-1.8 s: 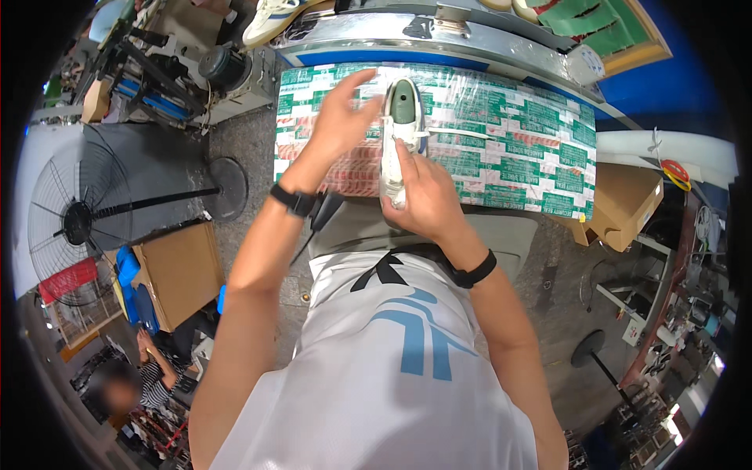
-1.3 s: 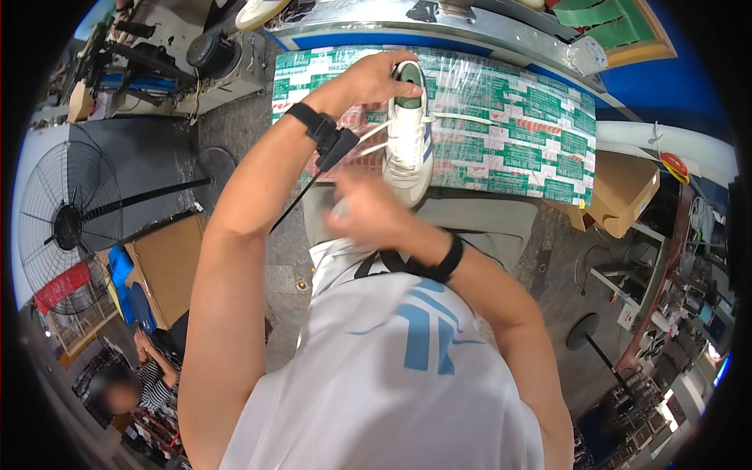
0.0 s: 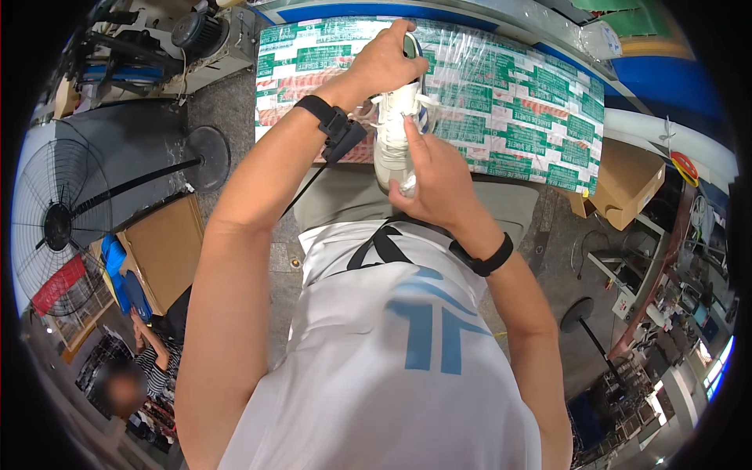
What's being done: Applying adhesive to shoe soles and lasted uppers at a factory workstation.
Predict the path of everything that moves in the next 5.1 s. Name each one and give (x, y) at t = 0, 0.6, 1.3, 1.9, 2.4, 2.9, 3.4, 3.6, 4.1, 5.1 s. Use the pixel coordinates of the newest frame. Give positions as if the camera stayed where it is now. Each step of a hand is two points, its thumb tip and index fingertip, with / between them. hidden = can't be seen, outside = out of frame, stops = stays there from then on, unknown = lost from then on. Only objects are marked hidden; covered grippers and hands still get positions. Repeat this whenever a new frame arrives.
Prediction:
white sneaker with blue stripes: (399, 120) (398, 126) (401, 121) (325, 66) outside outside stops
white sneaker with blue stripes: hidden hidden outside outside outside outside outside outside (407, 92) (428, 113)
lace hook tool with white handle: (408, 184) (415, 207) (436, 147) (446, 155) (476, 137) (463, 147) (461, 152) (457, 150) (474, 138) (501, 124)
left hand: (422, 64)/(409, 29) (425, 65)/(411, 34) (428, 60)/(401, 21) (330, 62)/(321, 38) outside outside outside outside (418, 125)/(386, 83) (410, 105)/(420, 111)
right hand: (398, 182)/(409, 119) (390, 220)/(399, 157) (427, 159)/(442, 129) (430, 159)/(442, 131) (464, 134)/(482, 110) (455, 141)/(467, 122) (454, 144)/(466, 131) (449, 145)/(461, 128) (461, 132)/(485, 103) (522, 102)/(476, 86)

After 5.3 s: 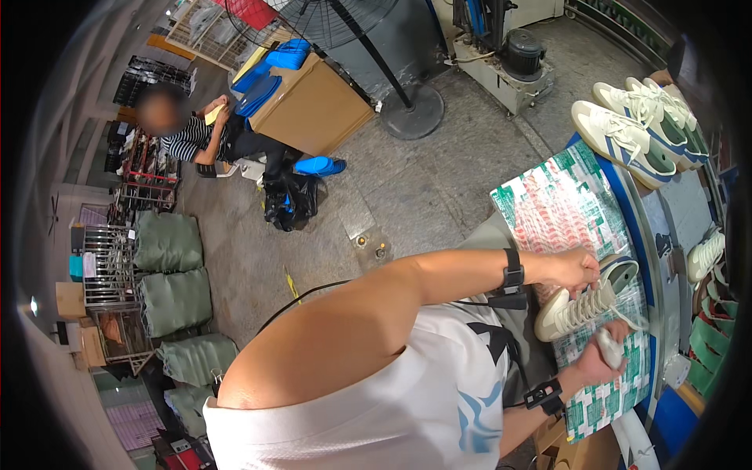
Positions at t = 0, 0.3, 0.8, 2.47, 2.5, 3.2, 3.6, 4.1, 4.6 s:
white sneaker with blue stripes: (584, 301) (580, 306) (578, 292) (571, 291) (571, 292) (565, 293) (566, 293) (566, 294) (574, 271)
lace hook tool with white handle: (609, 347) (631, 401) (562, 325) (552, 338) (550, 339) (562, 346) (552, 338) (532, 367) (552, 319)
left hand: (596, 279)/(592, 290) (562, 281)/(564, 288) (618, 294)/(627, 259) (614, 289)/(624, 252) (614, 289)/(624, 252) (614, 288)/(626, 256) (613, 286)/(626, 255) (613, 288)/(626, 259) (603, 270)/(598, 237)
right hand: (628, 354)/(629, 321) (647, 406)/(654, 383) (556, 318)/(599, 300) (546, 329)/(590, 309) (545, 330)/(589, 310) (553, 335)/(593, 319) (546, 330)/(588, 315) (522, 357)/(568, 342) (544, 309)/(573, 299)

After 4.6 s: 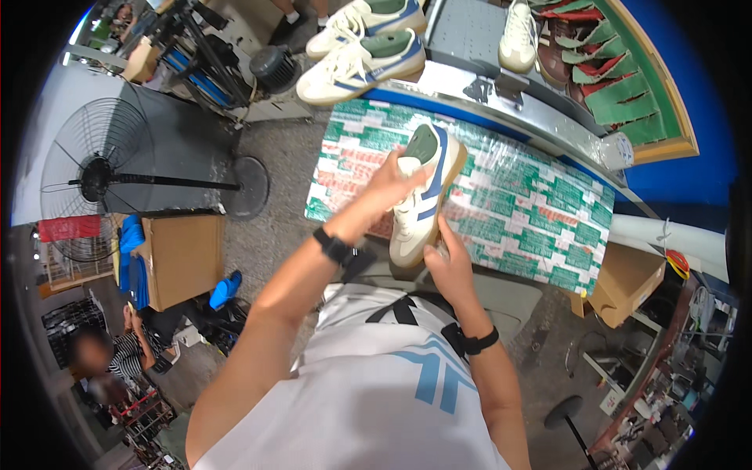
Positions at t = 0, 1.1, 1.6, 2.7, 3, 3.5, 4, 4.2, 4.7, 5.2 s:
white sneaker with blue stripes: (424, 194) (366, 116) stops
white sneaker with blue stripes: (518, 38) (517, 43) (510, 47) (460, 207) (460, 200) (454, 199) (452, 208) (452, 207) (450, 206) (452, 211)
lace hook tool with white handle: (439, 248) (495, 240) (494, 237) (466, 265) (440, 247) (443, 236) (460, 245) (474, 295) (448, 255) (448, 264)
left hand: (433, 174)/(412, 152) (531, 50)/(502, 38) (510, 52)/(498, 38) (445, 198)/(433, 197) (398, 165)/(392, 156) (477, 171)/(483, 133) (493, 174)/(478, 137) (483, 171)/(473, 138) stops
right hand: (423, 250)/(442, 215) (491, 233)/(505, 219) (489, 232)/(502, 219) (449, 262)/(479, 220) (431, 242)/(458, 195) (423, 238)/(444, 206) (447, 242)/(477, 202) (462, 294)/(484, 246) (435, 254)/(457, 206) (433, 263)/(456, 217)

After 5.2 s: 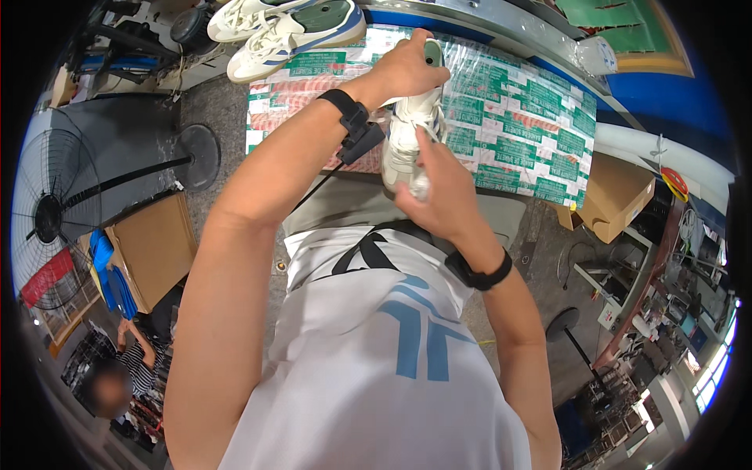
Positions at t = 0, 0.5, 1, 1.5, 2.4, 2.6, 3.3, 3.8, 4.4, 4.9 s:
white sneaker with blue stripes: (415, 123) (414, 122) (411, 119) (422, 103) outside outside hidden hidden hidden hidden
brown leather sneaker: outside outside outside outside outside outside outside (391, 79) (421, 108) (424, 119)
lace hook tool with white handle: (418, 186) (425, 211) (438, 221) (434, 181) (503, 132) (500, 135) (498, 138) (504, 130) (431, 180) (369, 198)
left hand: (446, 75)/(426, 38) (445, 70)/(426, 34) (445, 69)/(425, 34) (437, 121)/(402, 63) outside outside outside (442, 81)/(417, 48) (453, 78)/(452, 39) (448, 81)/(457, 42)
right hand: (400, 186)/(420, 128) (401, 219)/(413, 160) (417, 227)/(442, 168) (416, 181)/(444, 146) (493, 123)/(531, 101) (490, 128)/(529, 103) (488, 129)/(524, 104) (492, 124)/(528, 100) (416, 179)/(442, 121) (355, 200)/(361, 144)

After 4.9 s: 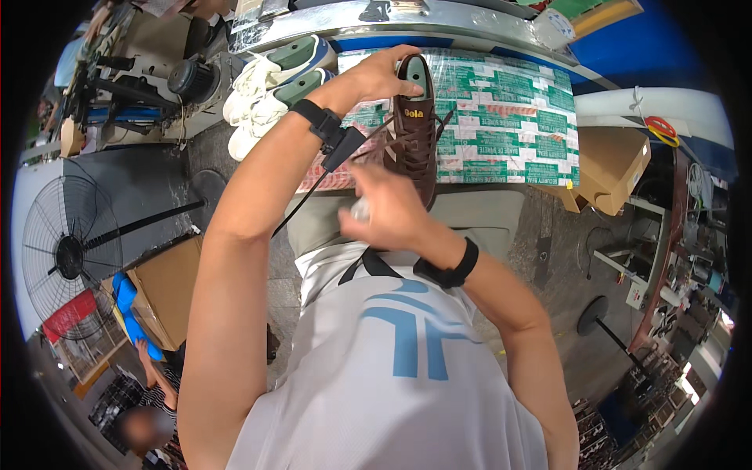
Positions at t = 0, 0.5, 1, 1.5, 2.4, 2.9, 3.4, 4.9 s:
brown leather sneaker: (412, 135) (412, 139) (410, 141) (410, 141) (412, 151) (409, 145) (384, 141) outside
lace hook tool with white handle: (361, 209) (442, 181) (472, 251) (433, 198) (440, 217) (450, 235) (417, 176) (465, 122)
left hand: (418, 92)/(419, 54) (433, 93)/(410, 51) (433, 98)/(413, 61) (436, 97)/(413, 56) (436, 101)/(416, 62) (432, 100)/(416, 61) (384, 126)/(378, 122) outside
right hand: (348, 213)/(346, 162) (429, 180)/(443, 127) (453, 262)/(461, 199) (418, 201)/(423, 143) (424, 220)/(443, 163) (432, 240)/(449, 179) (408, 175)/(407, 162) (459, 121)/(466, 101)

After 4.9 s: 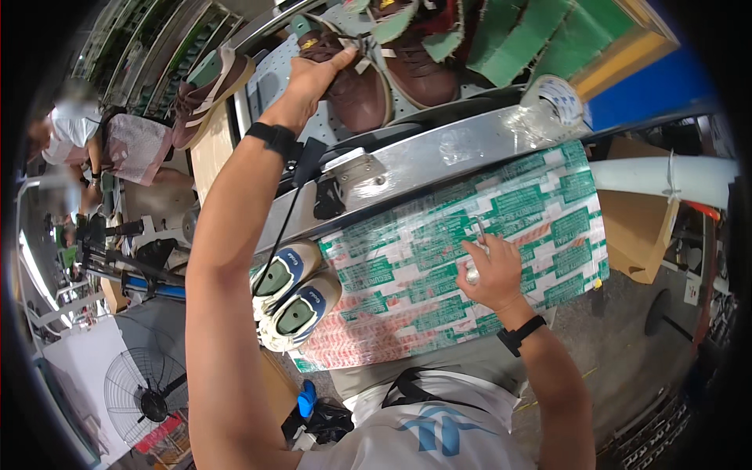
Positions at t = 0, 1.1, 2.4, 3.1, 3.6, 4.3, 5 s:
brown leather sneaker: (348, 78) (418, 352) (394, 367) (403, 349) stops
lace hook tool with white handle: (472, 268) (492, 301) (419, 378) (437, 363) (442, 369) (436, 386) (439, 380)
left hand: (352, 51)/(334, 59) (402, 306)/(380, 283) (409, 277)/(389, 222) (429, 260)/(383, 214) (417, 256)/(379, 214) (426, 257)/(390, 214) (425, 255)/(385, 214)
right hand: (466, 265)/(468, 243) (476, 305)/(491, 272) (399, 387)/(401, 345) (426, 362)/(428, 323) (433, 375)/(426, 334) (430, 380)/(430, 342) (426, 381)/(416, 343)

